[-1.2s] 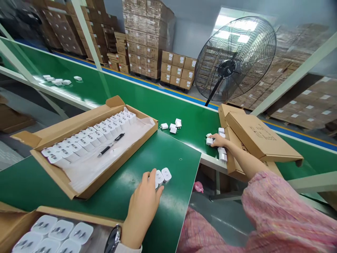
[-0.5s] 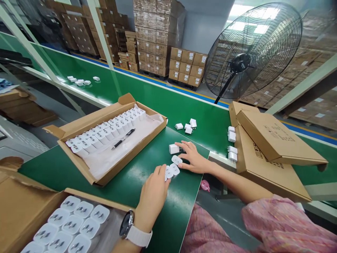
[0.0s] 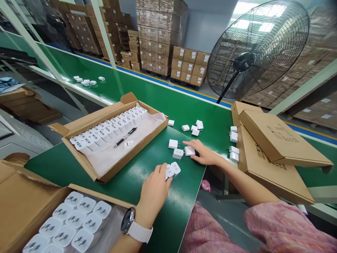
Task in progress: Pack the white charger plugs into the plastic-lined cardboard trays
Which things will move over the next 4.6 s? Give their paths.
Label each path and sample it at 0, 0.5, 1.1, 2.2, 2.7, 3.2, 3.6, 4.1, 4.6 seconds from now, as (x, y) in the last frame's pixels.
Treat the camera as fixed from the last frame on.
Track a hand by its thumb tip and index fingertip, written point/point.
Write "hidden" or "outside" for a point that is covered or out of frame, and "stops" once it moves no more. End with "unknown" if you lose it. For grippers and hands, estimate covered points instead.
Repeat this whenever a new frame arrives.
row of white charger plugs: (171, 170) (169, 170) (169, 172) (102, 223) outside (85, 233) (85, 233) hidden hidden
white charger plug: (178, 153) (176, 156) (180, 163) (99, 192) outside (104, 206) stops
white charger plug: (173, 144) (173, 144) (179, 145) (184, 169) (185, 172) (173, 169) (173, 168) (174, 169) (175, 169)
white charger plug: (190, 150) (183, 153) (184, 161) (177, 172) (178, 175) (167, 173) (168, 172) hidden hidden
white charger plug: (171, 123) (171, 123) (171, 123) (171, 123) (171, 123) (211, 136) (205, 145) (187, 162) (184, 165)
left hand: (168, 177)/(167, 168) (168, 178)/(165, 166) (170, 179)/(162, 164) (97, 201)/(102, 195) outside unknown
right hand: (191, 155)/(184, 145) (182, 163)/(172, 155) (184, 150)/(178, 143) (180, 181)/(175, 169) (181, 182)/(176, 172) (205, 140)/(205, 132) (198, 152)/(196, 142) (231, 155)/(214, 143) (217, 141)/(213, 136)

